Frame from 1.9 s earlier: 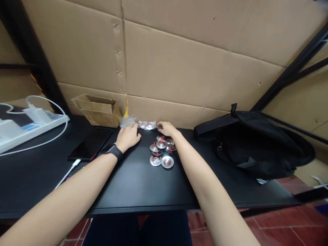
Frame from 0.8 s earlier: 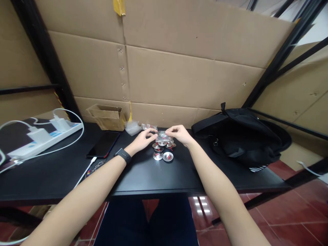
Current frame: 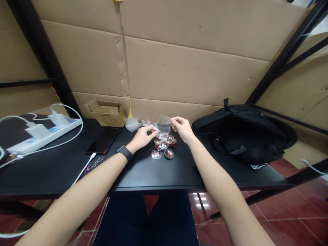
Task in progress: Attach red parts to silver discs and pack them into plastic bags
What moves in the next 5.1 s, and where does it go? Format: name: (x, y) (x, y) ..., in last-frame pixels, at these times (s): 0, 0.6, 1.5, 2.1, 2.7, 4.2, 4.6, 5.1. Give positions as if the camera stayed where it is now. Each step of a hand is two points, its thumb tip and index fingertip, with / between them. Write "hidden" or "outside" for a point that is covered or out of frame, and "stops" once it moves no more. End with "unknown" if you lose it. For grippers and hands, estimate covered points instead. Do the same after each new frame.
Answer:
clear plastic bag: (163, 124) (163, 128) (161, 127) (132, 121) (131, 120) hidden hidden hidden
clear plastic bag: (153, 125) (153, 125) (153, 125) (153, 125) (153, 125) (163, 125) (168, 128) (168, 126)
silver disc: hidden hidden hidden (152, 125) (152, 125) (163, 124) (169, 134) hidden
left hand: (159, 132)/(159, 134) (157, 130)/(155, 130) (157, 137)/(163, 138) (136, 130)/(138, 126) (138, 129)/(136, 124) (159, 132)/(161, 135) (162, 139)/(166, 137) (162, 136)/(165, 130)
right hand: (171, 119)/(170, 122) (167, 127)/(169, 120) (166, 131)/(167, 125) (170, 129)/(170, 126) (164, 128)/(164, 126) (164, 121)/(162, 121) (171, 124)/(168, 122) (170, 120)/(170, 116)

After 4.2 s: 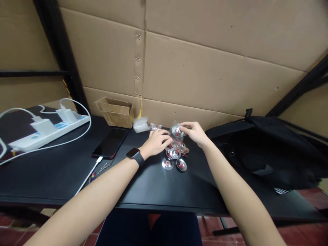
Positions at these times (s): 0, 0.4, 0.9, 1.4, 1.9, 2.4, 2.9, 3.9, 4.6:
clear plastic bag: (177, 132) (182, 136) (183, 134) (176, 133) (172, 133) (144, 122) (140, 123) hidden hidden
clear plastic bag: (156, 127) (156, 127) (156, 127) (156, 127) (156, 127) (156, 127) (156, 127) (162, 129) (182, 136)
silver disc: (176, 131) (182, 142) hidden hidden hidden hidden hidden hidden hidden
silver disc: (156, 127) (156, 127) (156, 127) (156, 127) (156, 127) (156, 127) (156, 127) (162, 129) (181, 135)
left hand: (172, 140)/(173, 142) (175, 149)/(179, 146) (176, 145)/(180, 139) (169, 136)/(172, 129) (173, 145)/(174, 132) (147, 130)/(150, 130) (147, 133)/(145, 127) (160, 139)/(163, 132) (161, 144)/(171, 141)
right hand: (178, 128)/(176, 128) (186, 132)/(183, 129) (187, 128)/(186, 123) (183, 129)/(187, 123) (178, 136)/(177, 129) (180, 132)/(179, 126) (178, 137)/(175, 132) (166, 127)/(162, 127) (187, 130)/(182, 124)

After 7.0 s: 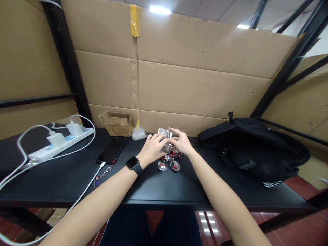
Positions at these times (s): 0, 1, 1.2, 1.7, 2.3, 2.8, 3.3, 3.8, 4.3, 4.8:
clear plastic bag: (165, 135) (138, 131) (138, 131) (139, 132) (138, 131) (138, 131) stops
silver disc: hidden (167, 145) (167, 145) (167, 145) (167, 145) (168, 145) (167, 142) (165, 139) (166, 141) (186, 145)
small red part: hidden hidden hidden hidden hidden hidden hidden (163, 140) (163, 142) (154, 145)
left hand: (164, 152)/(169, 142) (141, 140)/(143, 140) (143, 140)/(141, 136) (146, 142)/(144, 136) (146, 143)/(144, 137) (146, 141)/(143, 138) (162, 145)/(162, 144) (163, 141)/(163, 140) (164, 143)/(163, 141) (153, 145)/(154, 142)
right hand: (169, 139)/(168, 129) (176, 136)/(175, 131) (175, 136)/(173, 133) (171, 144)/(169, 143) (169, 148)/(168, 147) (170, 148)/(169, 147) (169, 140)/(169, 141) (166, 140)/(166, 140) (164, 146)/(165, 137) (183, 151)/(183, 147)

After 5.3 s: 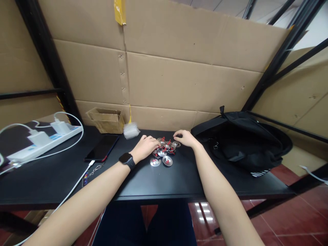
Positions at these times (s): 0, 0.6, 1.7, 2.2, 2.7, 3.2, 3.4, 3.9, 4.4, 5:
silver disc: (158, 143) (161, 138) (176, 143) hidden hidden hidden hidden hidden hidden hidden
silver disc: hidden hidden (160, 140) (161, 139) (158, 137) (160, 138) (158, 140) (177, 142) (175, 142) hidden
small red part: hidden (157, 137) (147, 145) hidden hidden hidden hidden hidden hidden hidden
small red part: hidden hidden hidden hidden (156, 136) (154, 136) (152, 140) (145, 146) (144, 146) hidden
left hand: (159, 146)/(160, 147) (155, 137)/(155, 138) (145, 144)/(145, 145) (157, 142)/(158, 141) (155, 136)/(156, 137) (154, 138)/(155, 139) (150, 142)/(150, 143) (144, 146)/(143, 146) (143, 146)/(141, 147) (145, 143)/(145, 146)
right hand: (175, 138)/(173, 137) (154, 148)/(154, 133) (175, 146)/(172, 139) (163, 138)/(164, 139) (157, 136)/(158, 137) (152, 145)/(153, 134) (152, 147)/(152, 137) (176, 145)/(176, 140) (174, 141)/(170, 138) (174, 136)/(173, 137)

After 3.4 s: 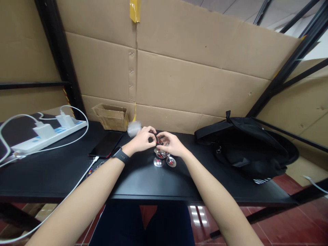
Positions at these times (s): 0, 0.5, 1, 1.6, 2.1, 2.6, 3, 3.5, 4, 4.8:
silver disc: (162, 141) (179, 143) (178, 143) hidden hidden hidden hidden hidden hidden hidden
silver disc: hidden hidden hidden (175, 140) (162, 140) (164, 141) (176, 134) (182, 144) hidden hidden
small red part: (156, 140) (149, 146) (147, 146) hidden hidden hidden hidden hidden hidden hidden
small red part: hidden hidden hidden hidden (160, 140) (160, 141) (154, 142) (148, 145) (147, 144) hidden
left hand: (155, 142)/(154, 143) (147, 146)/(146, 145) (147, 146)/(145, 146) (149, 143)/(148, 145) (160, 143)/(160, 141) (159, 142)/(159, 143) (151, 141)/(152, 142) (144, 145)/(145, 145) (148, 142)/(148, 144) (157, 140)/(160, 138)
right hand: (157, 147)/(157, 137) (179, 147)/(179, 141) (177, 143)/(173, 139) (178, 137)/(177, 139) (161, 139)/(162, 140) (160, 149)/(159, 135) (170, 137)/(172, 129) (182, 148)/(182, 142) (175, 141)/(171, 137) (167, 137)/(165, 136)

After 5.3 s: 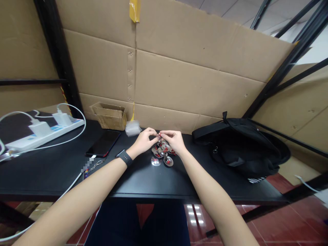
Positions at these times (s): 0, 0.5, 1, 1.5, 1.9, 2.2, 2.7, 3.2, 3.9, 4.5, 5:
silver disc: (160, 136) (160, 138) (172, 136) (178, 144) hidden hidden hidden hidden hidden hidden hidden
silver disc: hidden hidden (161, 141) (161, 141) (161, 141) (161, 140) (158, 134) (159, 137) (173, 136) (178, 144) hidden
small red part: (159, 135) (157, 138) (148, 139) (146, 143) (146, 143) (146, 143) hidden hidden hidden hidden hidden
small red part: hidden hidden hidden hidden hidden hidden (158, 132) (156, 135) (146, 141) (145, 143) (145, 144)
left hand: (160, 137)/(159, 138) (156, 139)/(156, 140) (145, 141)/(145, 141) (143, 142)/(143, 144) (144, 141)/(145, 144) (144, 140)/(143, 144) (152, 135)/(153, 134) (154, 136)/(153, 137) (146, 138)/(144, 140) (143, 141)/(143, 143) (144, 140)/(145, 138)
right hand: (161, 135)/(160, 133) (157, 147)/(155, 130) (170, 141)/(168, 133) (176, 147)/(175, 142) (164, 142)/(160, 139) (162, 141)/(159, 139) (162, 138)/(157, 131) (155, 146)/(155, 132) (170, 140)/(169, 133) (177, 147)/(177, 142) (160, 143)/(159, 146)

